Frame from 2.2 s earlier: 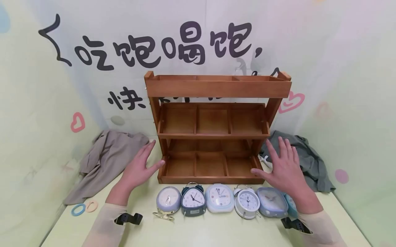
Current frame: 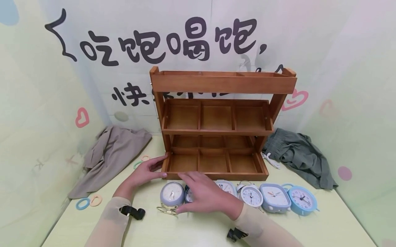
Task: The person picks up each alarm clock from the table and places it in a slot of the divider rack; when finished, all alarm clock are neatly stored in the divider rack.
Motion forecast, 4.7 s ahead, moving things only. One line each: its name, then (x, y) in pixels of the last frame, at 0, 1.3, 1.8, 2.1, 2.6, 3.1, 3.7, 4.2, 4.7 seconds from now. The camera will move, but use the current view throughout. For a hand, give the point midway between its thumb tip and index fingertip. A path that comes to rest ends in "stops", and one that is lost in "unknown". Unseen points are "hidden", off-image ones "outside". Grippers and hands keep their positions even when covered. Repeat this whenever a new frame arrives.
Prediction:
round lavender alarm clock with gold stand: (172, 195) (172, 195) (171, 195) (171, 194) (173, 184) (180, 165) (185, 155) stops
right hand: (177, 192) (171, 196) (171, 199) (170, 197) (172, 187) (180, 167) (184, 156) stops

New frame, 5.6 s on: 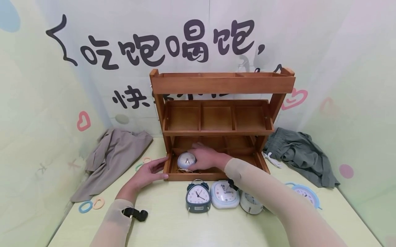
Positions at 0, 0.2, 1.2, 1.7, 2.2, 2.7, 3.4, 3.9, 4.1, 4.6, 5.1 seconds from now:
dark teal triangular alarm clock: (198, 196) (198, 196) (198, 196) (198, 195) (199, 196) (198, 198) (205, 180) (212, 160) stops
right hand: (187, 164) (187, 162) (198, 190) (199, 197) (198, 196) (198, 200) (204, 183) (212, 163) stops

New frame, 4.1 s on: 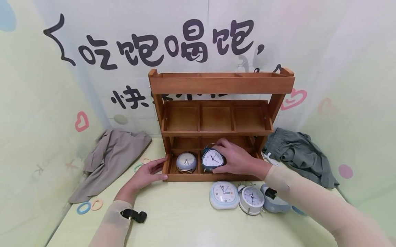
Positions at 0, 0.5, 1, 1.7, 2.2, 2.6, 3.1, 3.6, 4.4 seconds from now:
right hand: (212, 161) (214, 159) (213, 161) (213, 162) (219, 163) (225, 174) (228, 189) (227, 195) (225, 196)

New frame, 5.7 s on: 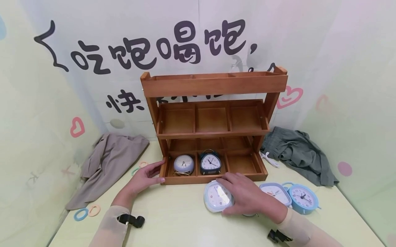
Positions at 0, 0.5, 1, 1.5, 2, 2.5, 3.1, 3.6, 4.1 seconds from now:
pale blue and white square alarm clock: (218, 196) (223, 183) (236, 168) (241, 160) (241, 160) (239, 162) (239, 164) stops
right hand: (220, 197) (226, 185) (239, 171) (244, 162) (244, 160) (242, 163) (243, 166) (244, 162) (246, 168)

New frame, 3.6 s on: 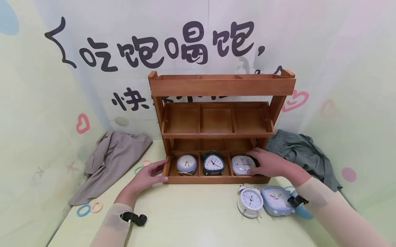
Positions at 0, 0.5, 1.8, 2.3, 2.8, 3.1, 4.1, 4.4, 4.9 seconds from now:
white twin-bell alarm clock: (251, 202) (251, 202) (252, 202) (251, 202) (249, 202) (247, 202) (221, 152) (209, 138) (195, 121)
right hand: (247, 164) (250, 170) (250, 204) (249, 204) (247, 203) (245, 203) (220, 155) (208, 140) (194, 123)

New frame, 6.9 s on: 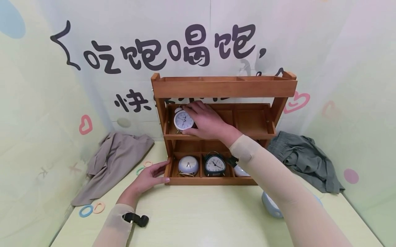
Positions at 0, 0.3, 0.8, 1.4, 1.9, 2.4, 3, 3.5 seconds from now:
periwinkle blue square alarm clock: (271, 205) (271, 205) (271, 205) (271, 205) (271, 205) (271, 205) (271, 205) (281, 204)
right hand: (183, 120) (183, 120) (183, 121) (204, 134) (235, 155) (258, 175) (271, 191) (277, 202)

